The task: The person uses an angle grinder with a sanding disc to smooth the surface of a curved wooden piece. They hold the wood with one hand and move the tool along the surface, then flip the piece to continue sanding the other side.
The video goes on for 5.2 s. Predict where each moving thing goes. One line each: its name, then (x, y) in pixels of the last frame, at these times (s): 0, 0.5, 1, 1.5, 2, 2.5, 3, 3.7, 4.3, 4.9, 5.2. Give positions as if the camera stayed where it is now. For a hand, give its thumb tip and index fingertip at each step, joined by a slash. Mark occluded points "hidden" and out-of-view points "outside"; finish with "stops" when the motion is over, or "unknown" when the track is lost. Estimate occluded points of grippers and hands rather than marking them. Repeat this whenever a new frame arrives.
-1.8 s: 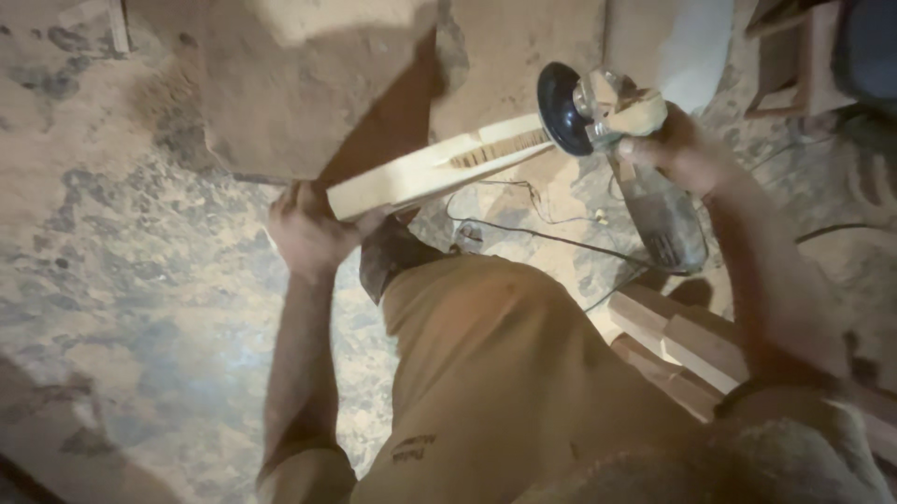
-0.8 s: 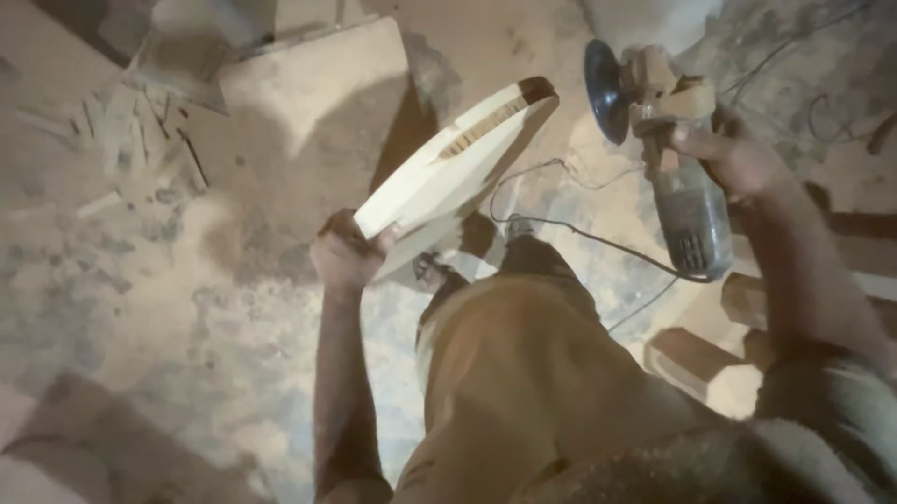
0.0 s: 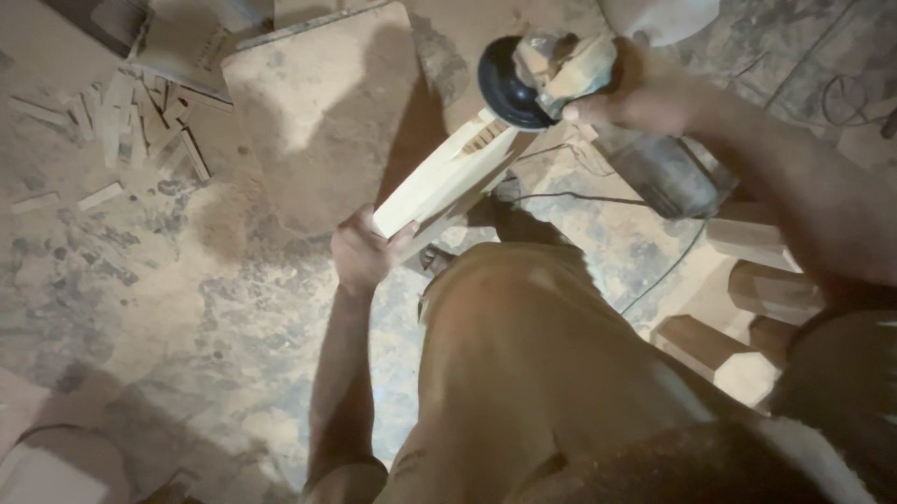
curved pale wooden piece: (448, 185) (447, 182) (447, 179) (452, 164) (453, 169) (455, 189) (428, 191) (441, 188) (434, 198) (426, 199) (426, 200)
angle grinder with sanding disc: (603, 119) (586, 118) (580, 113) (618, 106) (659, 183) (653, 259) (688, 238) (642, 216) (627, 177) (606, 161) (595, 155)
left hand: (414, 224)/(387, 219) (421, 227)/(395, 222) (423, 220)/(400, 208) (427, 210)/(402, 202) (426, 252)/(414, 226) (401, 247)/(369, 224) (369, 224)/(339, 206) (400, 217)/(352, 202) (405, 221)/(351, 218) (406, 224)/(348, 223) (402, 226)/(347, 228)
right hand: (571, 119)/(574, 52) (546, 124)/(533, 71) (542, 132)/(545, 65) (576, 116)/(565, 80) (700, 174)/(648, 167) (712, 262)/(646, 240) (744, 235)/(681, 217) (651, 205)/(629, 179) (609, 182)/(604, 131) (588, 187)/(561, 132) (582, 188)/(547, 113)

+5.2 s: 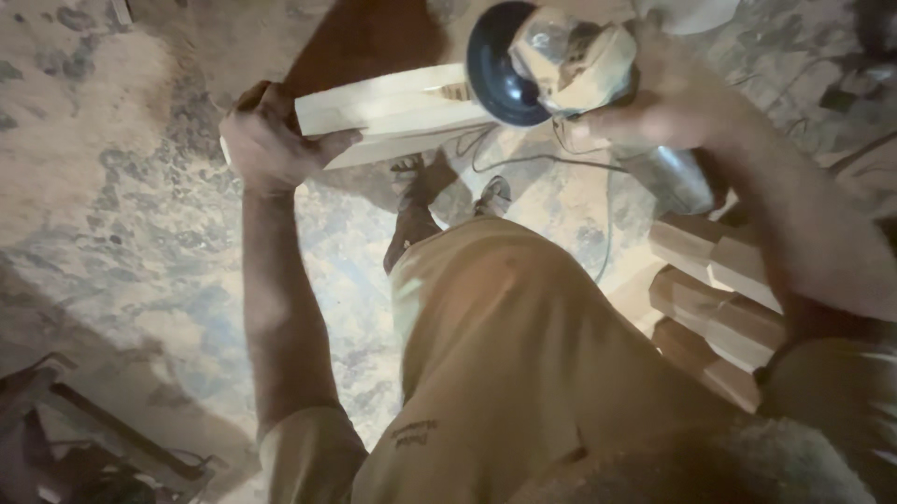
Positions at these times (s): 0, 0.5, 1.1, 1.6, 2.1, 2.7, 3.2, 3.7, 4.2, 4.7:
curved pale wooden piece: (397, 112) (404, 110) (415, 112) (423, 112) (420, 113) (418, 110) (412, 112) (415, 110) stops
angle grinder with sanding disc: (605, 105) (632, 104) (640, 139) (595, 156) (604, 151) (614, 142) (613, 129) (632, 137) (619, 151) (621, 136)
left hand: (362, 134)/(294, 120) (358, 136)/(292, 127) (352, 134)/(275, 119) (352, 142)/(270, 110) (351, 145)/(276, 123) (355, 137)/(276, 118) (349, 136)/(283, 131) (350, 135)/(283, 131) (349, 139)/(280, 122) (360, 135)/(288, 125)
right hand: (581, 140)/(565, 40) (607, 145)/(601, 54) (620, 137)/(627, 79) (598, 128)/(590, 108) (600, 128)/(597, 101) (607, 118)/(625, 92) (592, 132)/(606, 60) (609, 130)/(642, 69) (612, 130)/(632, 99) (610, 129)/(628, 77)

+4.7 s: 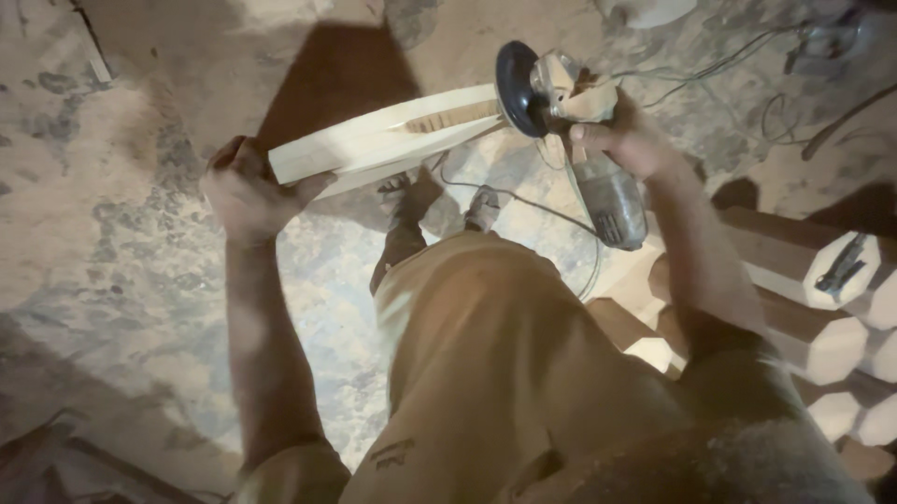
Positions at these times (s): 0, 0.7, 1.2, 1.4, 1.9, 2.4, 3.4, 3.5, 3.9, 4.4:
curved pale wooden piece: (390, 137) (380, 141) (384, 140) (381, 137) (373, 142) (370, 142) (359, 143) stops
angle grinder with sanding disc: (586, 140) (586, 124) (607, 138) (600, 135) (555, 104) (546, 93) (595, 118) (591, 114) (524, 98) (545, 93)
left hand: (337, 170)/(269, 170) (338, 167)/(283, 164) (339, 163)/(285, 142) (341, 167)/(276, 128) (346, 167)/(284, 161) (348, 169)/(288, 166) (352, 164)/(286, 161) (350, 159)/(290, 157) (355, 156)/(290, 157) (344, 168)/(284, 166)
right hand: (573, 136)/(585, 84) (568, 140)/(592, 48) (587, 136)/(599, 85) (585, 126)/(590, 83) (538, 120)/(545, 36) (521, 109)/(522, 38) (571, 113)/(582, 50) (566, 118)/(568, 49) (504, 148)/(489, 37) (538, 147)/(543, 37)

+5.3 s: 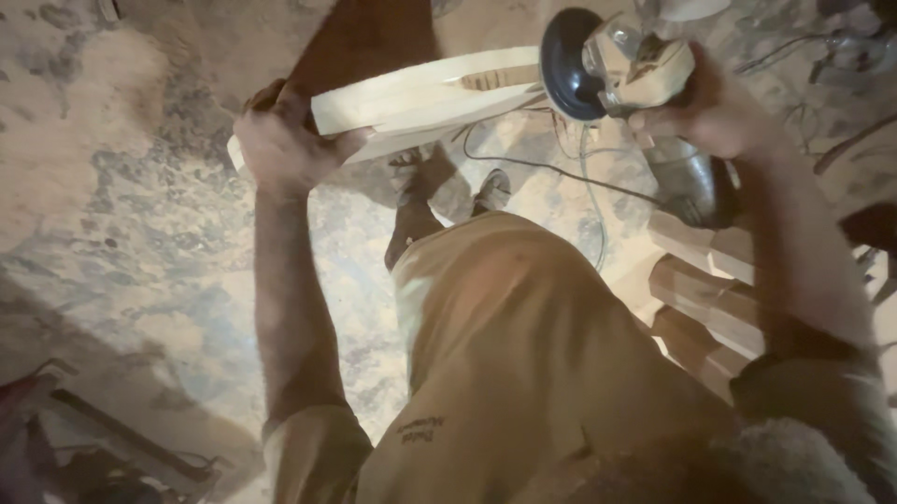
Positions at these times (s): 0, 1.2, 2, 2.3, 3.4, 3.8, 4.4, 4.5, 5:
curved pale wooden piece: (413, 105) (391, 101) (408, 102) (413, 100) (378, 106) (383, 108) (389, 106) stops
angle grinder with sanding disc: (655, 112) (577, 54) (659, 89) (659, 108) (543, 34) (589, 45) (629, 62) (638, 64) (657, 110)
left hand: (378, 125)/(308, 101) (384, 114)/(328, 107) (377, 135)/(312, 119) (376, 125)/(307, 117) (355, 131)/(292, 120) (348, 132)/(290, 104) (345, 139)/(283, 126) (344, 138)/(285, 127) (314, 148)/(262, 135)
right hand: (633, 123)/(639, 49) (576, 127)/(547, 13) (639, 132)/(647, 33) (640, 131)/(643, 57) (523, 110)/(526, 5) (582, 117)/(563, 24) (626, 126)/outside (631, 128)/outside (639, 129)/(633, 54)

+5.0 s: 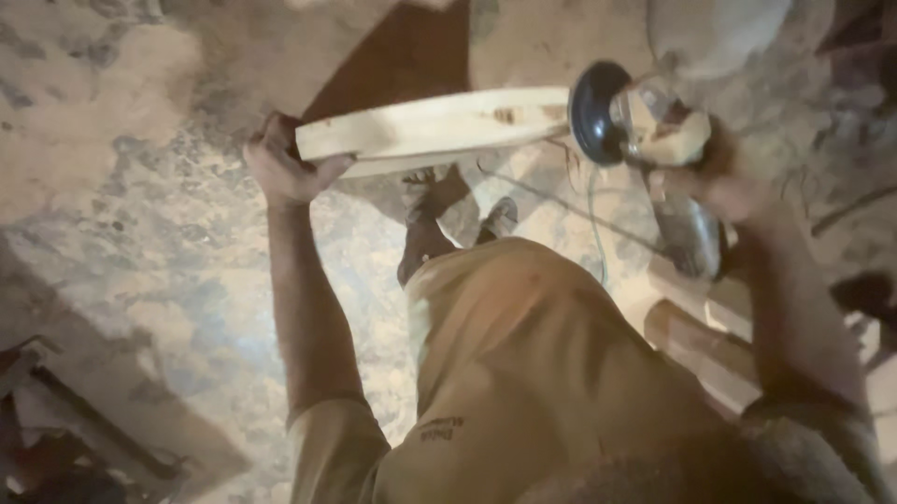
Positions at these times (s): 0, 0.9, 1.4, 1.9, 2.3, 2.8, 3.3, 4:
curved pale wooden piece: (428, 129) (385, 134) (388, 134) (395, 134) (403, 133) (385, 134) (388, 131) (407, 130)
angle grinder with sanding disc: (666, 161) (562, 97) (586, 107) (628, 126) (664, 145) (553, 113) (583, 100) (661, 140)
left hand: (351, 158)/(303, 142) (316, 113)/(312, 119) (313, 115)/(314, 115) (308, 114)/(308, 138) (302, 117)/(303, 138) (307, 116)/(305, 122) (307, 111)/(308, 120) (295, 119)/(296, 136)
right hand: (648, 176)/(648, 110) (553, 155)/(545, 19) (573, 159)/(582, 6) (629, 187)/(604, 89) (648, 180)/(627, 113) (544, 168)/(505, 71) (568, 155)/(589, 49) (639, 173)/(629, 115)

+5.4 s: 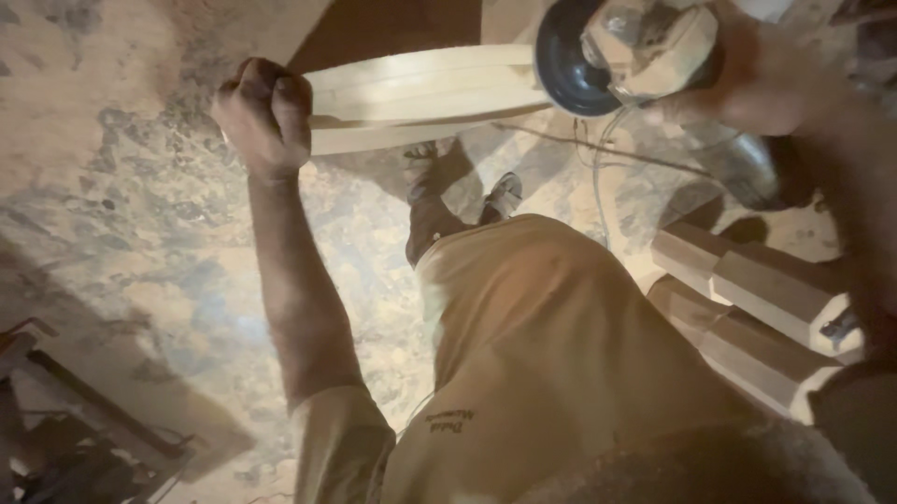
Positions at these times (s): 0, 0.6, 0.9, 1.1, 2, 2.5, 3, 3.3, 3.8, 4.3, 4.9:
curved pale wooden piece: (413, 95) (408, 96) (404, 97) (403, 98) (429, 96) (414, 97) (413, 99) (419, 99) (427, 98) (413, 102) (466, 98)
angle grinder with sanding disc: (673, 84) (645, 108) (602, 94) (626, 88) (651, 144) (614, 130) (626, 114) (658, 129) (627, 165) (595, 143) (598, 167)
left hand: (278, 76)/(292, 99) (278, 72)/(288, 93) (277, 72)/(287, 94) (279, 73)/(289, 96) (268, 77)/(280, 101) (271, 78)/(281, 96) (273, 81)/(286, 104) (272, 85)/(282, 105) (260, 88)/(267, 104) (255, 85)/(261, 98) (409, 124)/(344, 81)
right hand: (654, 121)/(656, 31) (621, 120)/(619, 43) (576, 132)/(579, 17) (592, 131)/outside (635, 137)/(647, 84) (592, 148)/(613, 78) (597, 149)/(639, 34) (621, 159)/(670, 54) (619, 149)/(632, 113) (598, 129)/(610, 91) (610, 139)/(593, 125)

